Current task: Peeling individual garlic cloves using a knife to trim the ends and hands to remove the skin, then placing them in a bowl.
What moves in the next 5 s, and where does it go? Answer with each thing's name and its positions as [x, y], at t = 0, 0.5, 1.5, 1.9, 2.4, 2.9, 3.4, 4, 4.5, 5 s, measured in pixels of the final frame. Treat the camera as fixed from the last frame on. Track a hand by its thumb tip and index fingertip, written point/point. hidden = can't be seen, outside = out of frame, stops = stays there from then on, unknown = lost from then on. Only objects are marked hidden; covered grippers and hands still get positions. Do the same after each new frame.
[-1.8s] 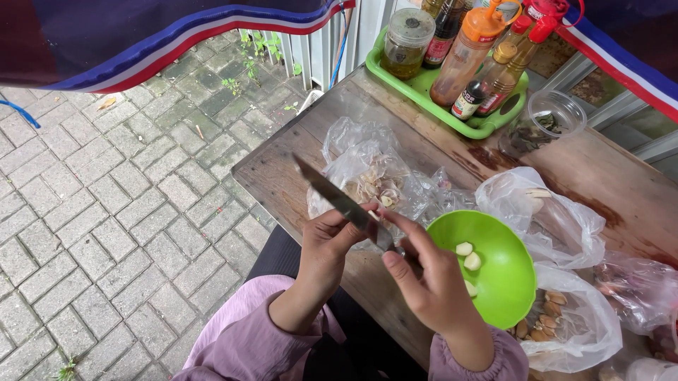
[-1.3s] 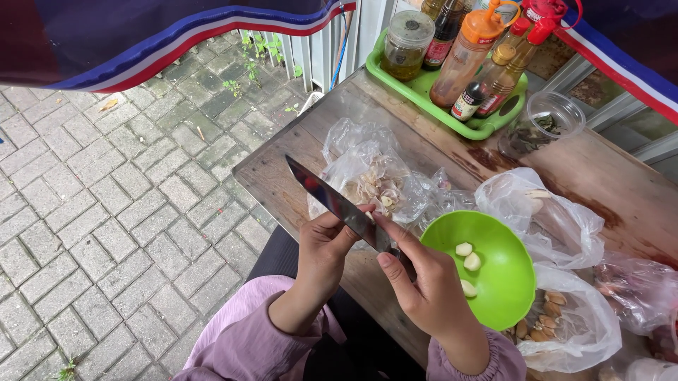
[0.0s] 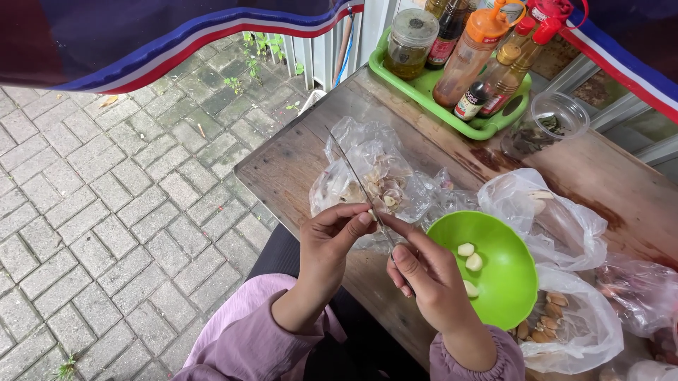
kitchen knife with black handle: [377, 217] [379, 217] [388, 212] [380, 213] [395, 211] [384, 201] [395, 200] [384, 207] stops
left hand: [367, 218]/[370, 208] [366, 220]/[369, 209] [367, 224]/[369, 212] [369, 224]/[371, 213] [371, 219]/[379, 211] [374, 216]/[380, 205] [372, 215]/[384, 205] [373, 215]/[378, 202] [371, 215]/[377, 208] [367, 211]/[373, 204]
right hand: [395, 248]/[379, 214] [400, 249]/[382, 216] [407, 249]/[384, 221] [403, 252]/[384, 218] [413, 242]/[390, 219] [403, 240]/[387, 213] [411, 235]/[398, 209] [402, 243]/[392, 204] [398, 242]/[383, 210] [402, 237]/[385, 210]

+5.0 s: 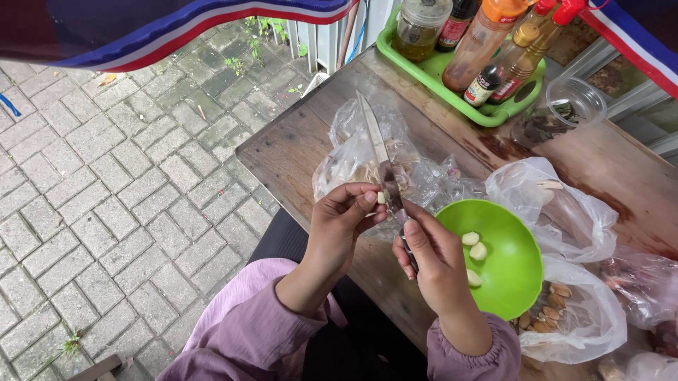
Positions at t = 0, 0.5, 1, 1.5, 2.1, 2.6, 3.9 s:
kitchen knife with black handle: [390, 188] [409, 183] [400, 179] [401, 183] [418, 179] outside outside
small garlic clove: [380, 197] [381, 199] [377, 201] [379, 205] [383, 210] hidden [455, 246]
left hand: [372, 196]/[378, 189] [377, 195]/[373, 181] [372, 200]/[369, 189] [375, 203]/[372, 193] [386, 212]/[381, 199] [482, 279]/[489, 274] [566, 319]/[572, 312]
right hand: [408, 224]/[392, 196] [422, 212]/[407, 189] [417, 204]/[413, 186] [419, 206]/[413, 195] [435, 202]/[435, 173] outside outside

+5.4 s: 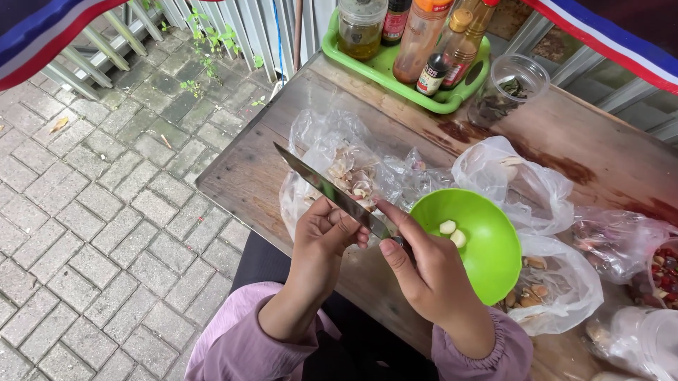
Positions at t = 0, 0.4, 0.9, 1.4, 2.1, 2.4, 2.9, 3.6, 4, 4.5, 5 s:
kitchen knife with black handle: [355, 210] [355, 209] [358, 210] [356, 210] [349, 213] [352, 211] [358, 209] [389, 193] [395, 186] [414, 173] [374, 187]
plump garlic clove: [358, 215] hidden hidden hidden [362, 210] [364, 210] [366, 214] [369, 219] [372, 219] [360, 228] [338, 203]
left hand: [358, 219]/[356, 214] [359, 218]/[358, 213] [368, 222]/[366, 216] [363, 222]/[354, 221] [357, 222]/[361, 218] [361, 222]/[364, 213] [370, 221]/[371, 220] [369, 203]/[374, 205] [373, 224]/[374, 209] [358, 242]/[364, 205] [339, 217]/[338, 187]
right hand: [385, 244]/[380, 200] [386, 243]/[381, 202] [391, 247]/[386, 205] [381, 243]/[379, 210] [383, 247]/[380, 205] [386, 247]/[381, 207] [391, 239]/[385, 212] [411, 213]/[377, 210] [417, 202]/[388, 210] [428, 195]/[407, 208] [393, 205]/[380, 190]

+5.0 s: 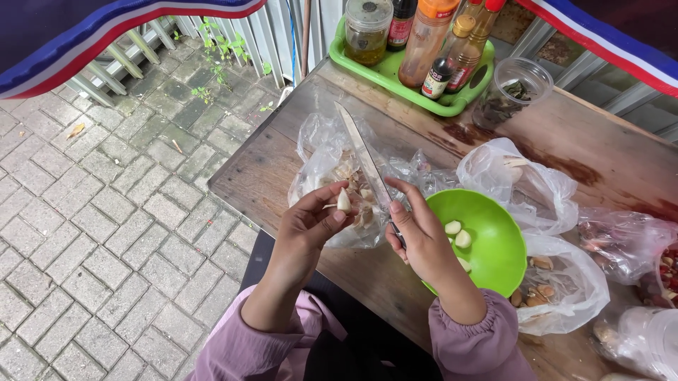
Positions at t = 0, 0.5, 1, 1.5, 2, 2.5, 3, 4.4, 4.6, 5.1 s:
kitchen knife with black handle: [378, 185] [348, 211] [342, 218] [375, 201] [379, 196] [380, 197] [393, 186] [346, 215] [345, 215] [365, 201]
plump garlic clove: [343, 201] [360, 207] [352, 210] [353, 214] [354, 211] [353, 207] [351, 205] [351, 208] [351, 207] [353, 215]
left hand: [345, 214]/[344, 186] [359, 222]/[358, 194] [351, 221]/[348, 207] [349, 221]/[354, 202] [352, 210]/[359, 195] [353, 207]/[357, 186] [349, 206]/[357, 187] [348, 215]/[351, 199] [346, 215]/[351, 209] [348, 217]/[355, 204]
right hand: [397, 203]/[384, 188] [370, 244]/[365, 202] [364, 253]/[363, 210] [395, 229]/[367, 220] [399, 220]/[374, 209] [400, 219]/[377, 206] [413, 211]/[390, 196] [369, 247]/[362, 204] [367, 248]/[361, 206] [386, 234]/[370, 204]

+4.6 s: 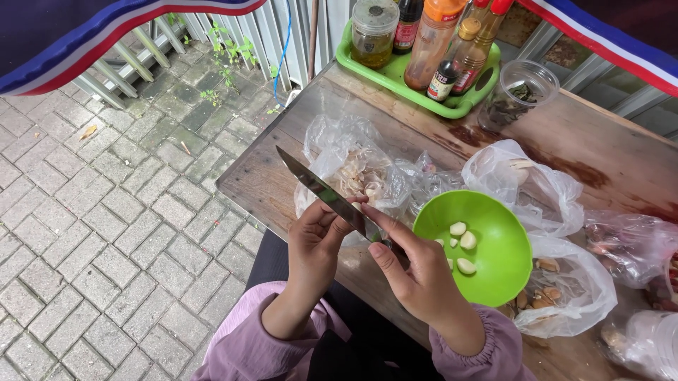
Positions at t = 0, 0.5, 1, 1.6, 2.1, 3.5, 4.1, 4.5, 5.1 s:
kitchen knife with black handle: [351, 215] [370, 201] [351, 216] [350, 216] [350, 214] [372, 193] [370, 197] [371, 193] [375, 192]
left hand: [351, 215]/[357, 209] [353, 217]/[360, 205] [357, 220]/[355, 217] [352, 219]/[354, 217] [353, 223]/[348, 221] [348, 215]/[352, 208] stops
right hand: [372, 247]/[366, 207] [390, 233]/[375, 204] [372, 248]/[366, 205] [373, 248]/[365, 207] [374, 249]/[367, 210] [387, 216]/[384, 201] [383, 221]/[387, 201] [384, 219]/[385, 197] [391, 217]/[396, 192]

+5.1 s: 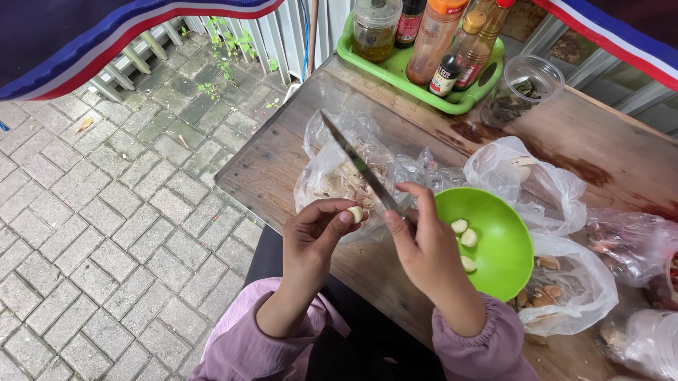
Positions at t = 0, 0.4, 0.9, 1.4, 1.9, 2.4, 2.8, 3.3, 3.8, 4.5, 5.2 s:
kitchen knife with black handle: [377, 187] [556, 166] outside outside outside outside [553, 211] [369, 206] [377, 198] [381, 187] [396, 184]
plump garlic clove: [355, 214] [430, 256] [452, 258] [469, 259] stops
slender garlic clove with brownish skin: hidden hidden hidden hidden hidden [462, 224] [372, 203] [365, 213] [383, 215] [392, 216] [378, 210]
left hand: [350, 213]/[354, 205] [428, 262]/[433, 245] [474, 283]/[495, 276] [550, 271]/[555, 269] [542, 290]/[551, 296] [469, 240]/[460, 229] [379, 215]/[368, 203] [370, 221]/[362, 210] [385, 220]/[380, 219] [386, 220]/[381, 221] [380, 218]/[379, 203]
right hand: [392, 213]/[398, 188] [560, 191]/[571, 166] outside outside outside outside [444, 237]/[443, 182] [401, 246]/[390, 202] [408, 243]/[391, 209] [406, 231]/[386, 213] [421, 224]/[395, 213]

